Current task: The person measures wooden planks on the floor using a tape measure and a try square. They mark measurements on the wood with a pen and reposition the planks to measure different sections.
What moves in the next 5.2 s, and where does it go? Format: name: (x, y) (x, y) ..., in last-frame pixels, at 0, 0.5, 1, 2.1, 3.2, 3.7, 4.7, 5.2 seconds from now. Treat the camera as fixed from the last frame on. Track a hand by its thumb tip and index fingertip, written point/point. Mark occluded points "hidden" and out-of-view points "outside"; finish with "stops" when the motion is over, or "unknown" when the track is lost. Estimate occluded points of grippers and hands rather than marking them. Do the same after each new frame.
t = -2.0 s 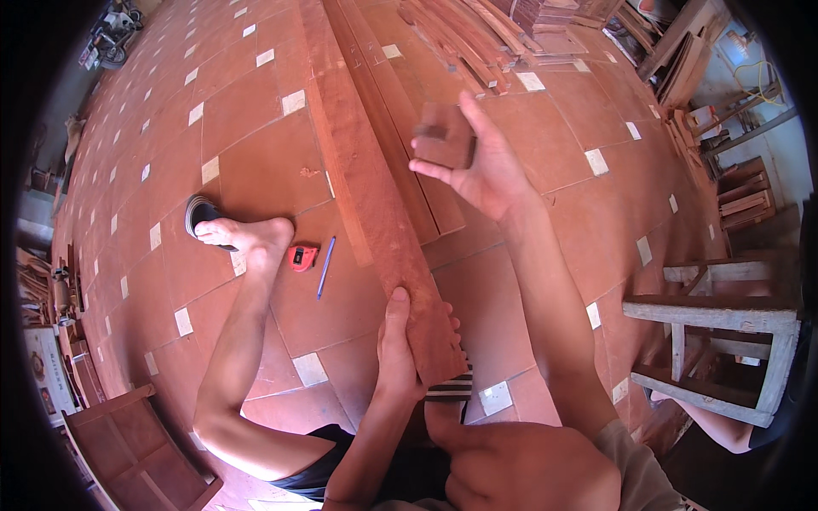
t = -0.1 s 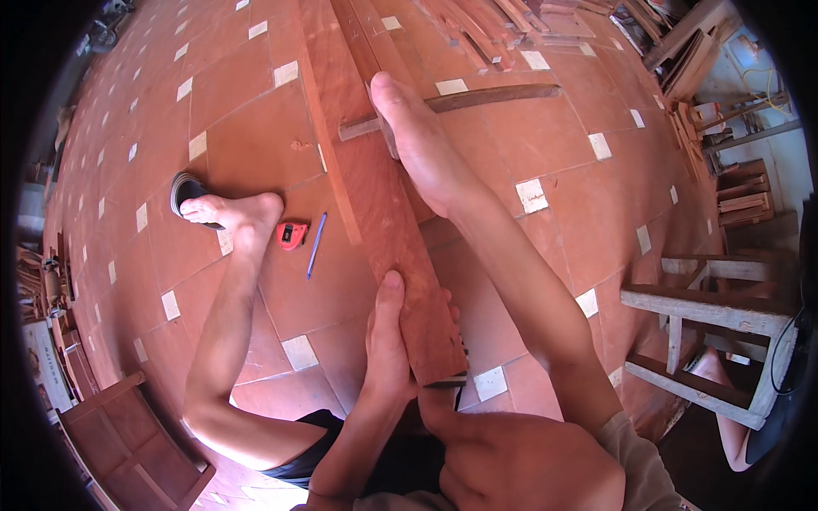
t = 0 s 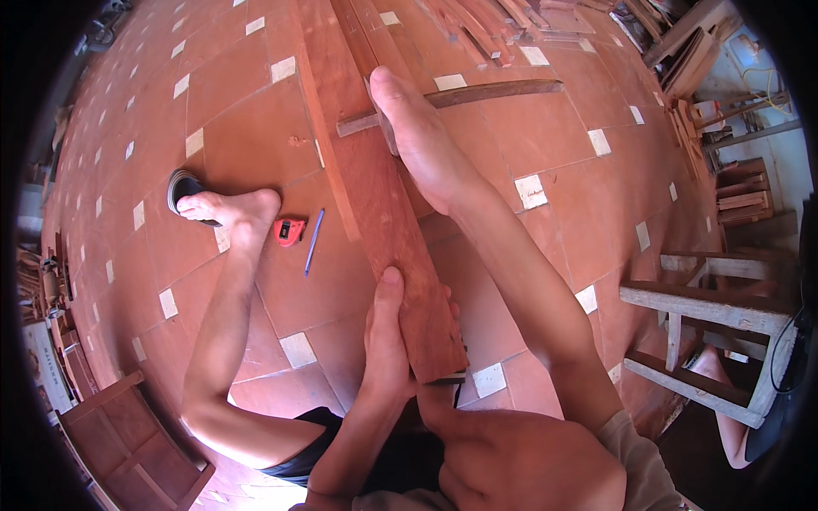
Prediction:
long reddish wooden plank: (369, 176) (365, 164) (375, 167) (374, 149) (375, 149) (378, 168) (378, 157) (378, 157)
wooden marking gauge: (435, 101) (491, 79) (438, 93) (420, 170) (412, 155) (408, 137) (496, 182) (491, 175)
red tape measure: (289, 231) (289, 231) (289, 231) (289, 231) (289, 231) (289, 231) (287, 256) (274, 237)
left hand: (382, 268)/(432, 278) (376, 273)/(429, 282) (383, 269)/(435, 281) (403, 262)/(439, 273) (409, 275)/(440, 284) (400, 274)/(431, 280) (279, 243)/(288, 239) (278, 237)/(282, 222)
right hand: (384, 71)/(369, 83) (515, 50)/(485, 51) (388, 66)/(376, 81) (395, 181)/(411, 147) (386, 169)/(407, 138) (383, 145)/(403, 119) (501, 195)/(510, 185) (478, 168)/(484, 159)

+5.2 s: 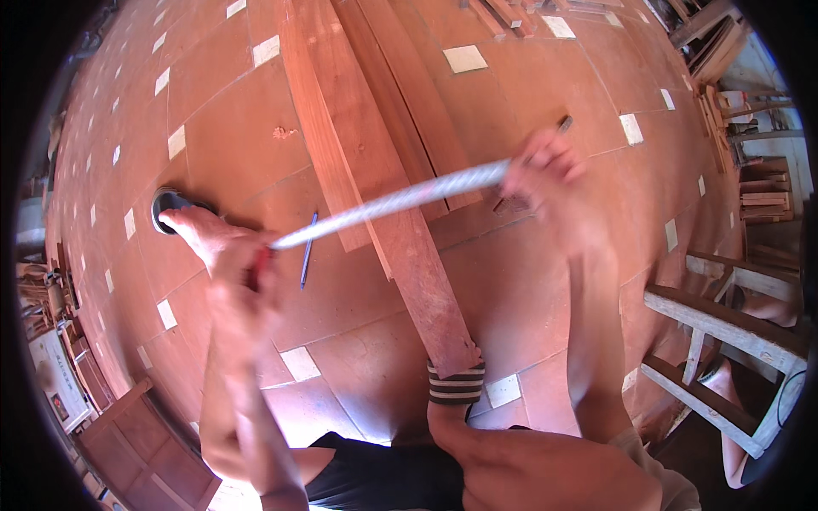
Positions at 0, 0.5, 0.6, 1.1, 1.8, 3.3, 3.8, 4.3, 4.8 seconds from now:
wooden marking gauge: (507, 194) (507, 194) (507, 194) (507, 194) (507, 194) (542, 134) (539, 140) (542, 139) (534, 215)
red tape measure: (259, 266) (218, 273) (217, 272) (215, 275) (214, 276) (308, 322) (345, 322) (342, 322) (331, 326)
left hand: (267, 261)/(269, 243) (230, 260)/(231, 256) (231, 259)/(231, 255) (229, 263)/(230, 260) (229, 262)/(230, 259) (318, 319)/(314, 312) (357, 322)/(352, 305) (355, 319)/(346, 298) (518, 279)/(523, 228)
right hand: (508, 172)/(515, 161) (443, 159)/(438, 150) (430, 164)/(425, 154) (424, 174)/(420, 165) (424, 175)/(419, 167) (525, 164)/(523, 119) (531, 164)/(519, 124) (535, 168)/(526, 128) (521, 224)/(518, 199)

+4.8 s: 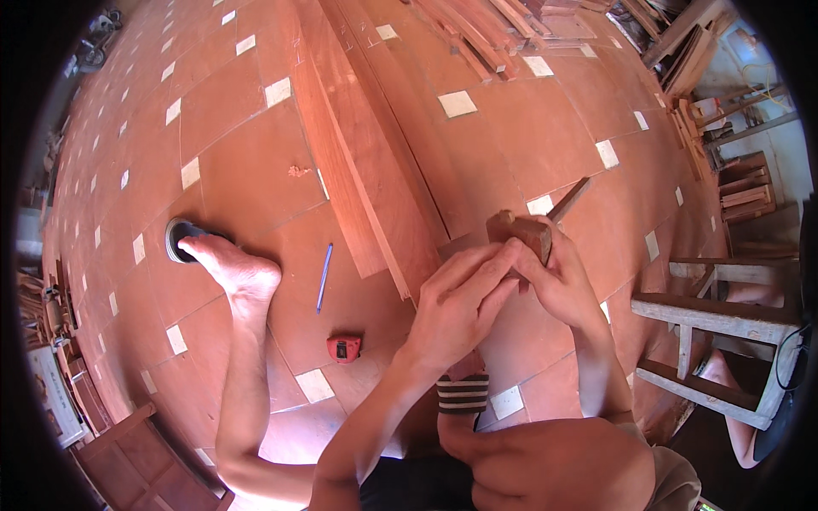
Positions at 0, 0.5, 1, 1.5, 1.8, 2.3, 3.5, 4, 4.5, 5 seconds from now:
long reddish wooden plank: (377, 185) (377, 185) (377, 185) (377, 185) (377, 185) (377, 185) (402, 215) (393, 222) (400, 226) (402, 220)
wooden marking gauge: (521, 234) (501, 250) (504, 176) (497, 231) (561, 310) (509, 225) (451, 245) (450, 266) (446, 244) (525, 204)
left hand: (512, 287)/(513, 245) (478, 242)/(471, 230) (407, 217)/(379, 195) (511, 266)/(477, 196) (529, 346)/(566, 287) (435, 326)/(379, 290) (446, 321)/(410, 293) (438, 324)/(401, 295) (443, 323)/(402, 294) (375, 342)/(346, 315)
right hand: (511, 243)/(507, 224) (537, 257)/(547, 229) (528, 223)/(537, 227) (535, 250)/(544, 233) (605, 285)/(534, 290) (558, 216)/(508, 192) (427, 264)/(446, 213) (425, 279)/(442, 229) (422, 260)/(444, 208) (504, 216)/(507, 193)

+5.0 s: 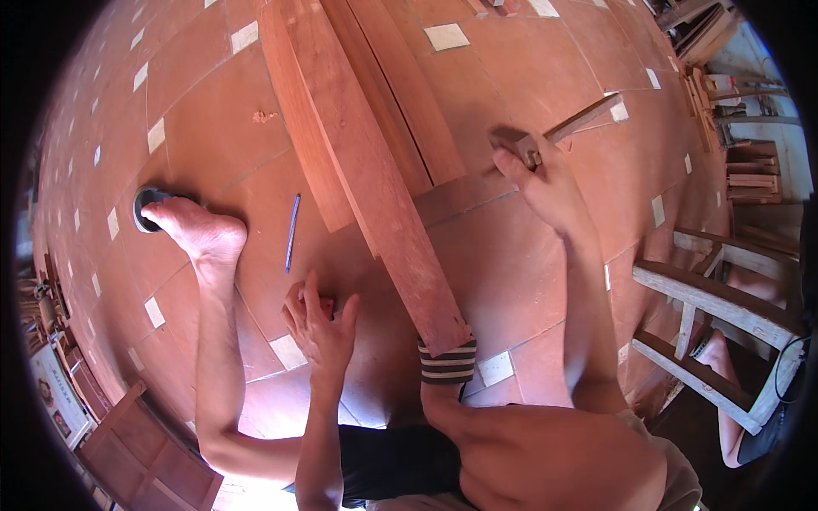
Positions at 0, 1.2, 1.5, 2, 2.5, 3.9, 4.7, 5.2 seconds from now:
wooden marking gauge: (524, 147) (529, 198) stops
red tape measure: (326, 308) (195, 289) (204, 295) (207, 292) (207, 291) stops
left hand: (350, 303)/(316, 274) (212, 277)/(214, 268) (220, 280)/(221, 275) (223, 276)/(226, 273) (223, 274)/(227, 272) (228, 271)/(232, 268) stops
right hand: (498, 159)/(502, 133) (556, 129)/(552, 118) (440, 173)/(430, 162) (430, 174)/(418, 168) (431, 175)/(418, 167) unknown

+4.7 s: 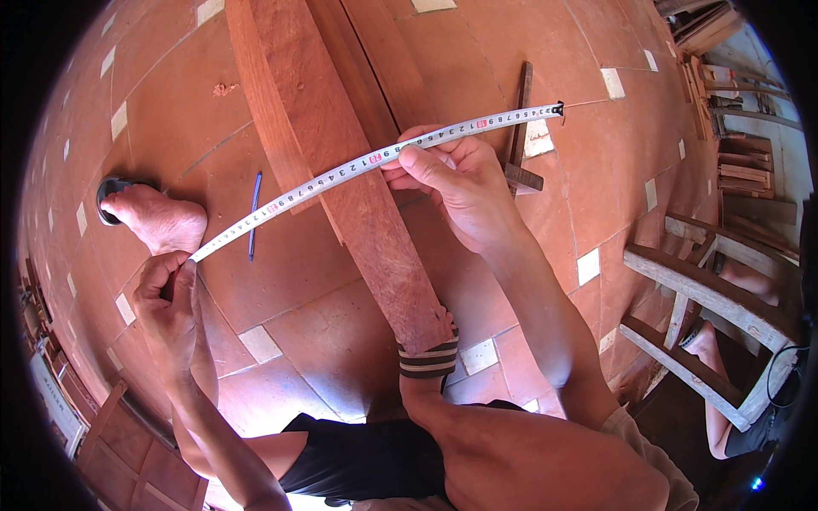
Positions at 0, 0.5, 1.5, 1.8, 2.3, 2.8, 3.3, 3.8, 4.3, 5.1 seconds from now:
wooden marking gauge: (520, 174) (520, 174) (520, 174) (520, 174) (520, 174) (520, 174) (520, 174) (510, 177) (504, 72) (335, 6)
red tape measure: (167, 284) (168, 283) (176, 305) (178, 307) (177, 301) (176, 300) (184, 274) (199, 281) (169, 243) (281, 140)
left hand: (184, 264)/(188, 260) (183, 264)/(188, 261) (194, 285)/(198, 279) (194, 287)/(197, 282) (193, 281)/(197, 278) (194, 283)/(197, 277) (203, 254)/(205, 248) (208, 255)/(214, 255) (132, 210)/(149, 198) (322, 117)/(286, 111)
right hand: (408, 149)/(393, 138) (407, 150)/(393, 137) (419, 179)/(404, 166) (418, 181)/(405, 167) (419, 174)/(406, 161) (415, 169)/(402, 156) (401, 142)/(387, 132) (497, 199)/(505, 165) (492, 69)/(460, 63) (339, 25)/outside

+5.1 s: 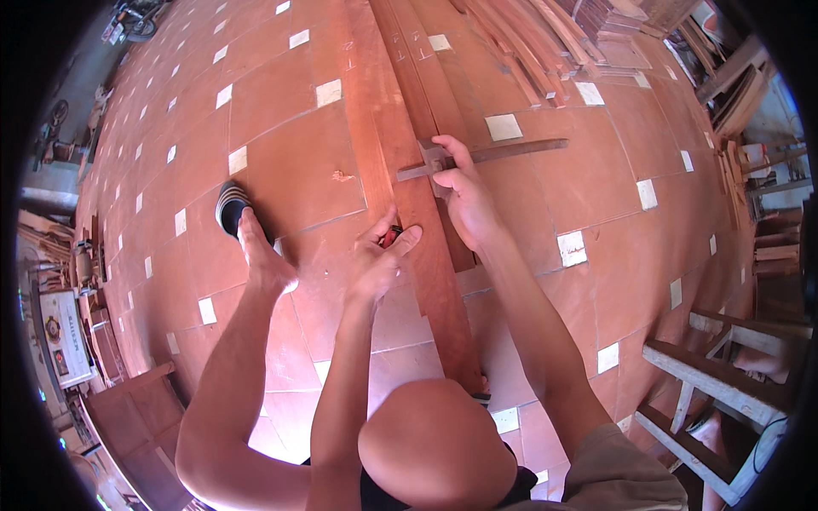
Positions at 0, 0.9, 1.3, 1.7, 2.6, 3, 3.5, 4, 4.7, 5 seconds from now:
wooden marking gauge: (437, 162) (436, 157) (426, 147) (426, 148) (549, 196) (525, 184) stops
red tape measure: (389, 236) (395, 234) (391, 238) (392, 237) (361, 249) (403, 225) (288, 211) (303, 204) stops
left hand: (420, 231)/(392, 213) (422, 228)/(399, 213) (420, 233)/(401, 218) (420, 237)/(401, 218) (368, 250)/(360, 232) (416, 225)/(396, 188) (305, 201)/(306, 204) (320, 195)/(320, 196) stops
right hand: (438, 172)/(432, 139) (407, 168)/(431, 134) (403, 163)/(426, 132) (402, 164)/(426, 131) (541, 207)/(554, 197) (419, 225)/(416, 213) (485, 144)/(478, 141) (440, 159)/(435, 150) stops

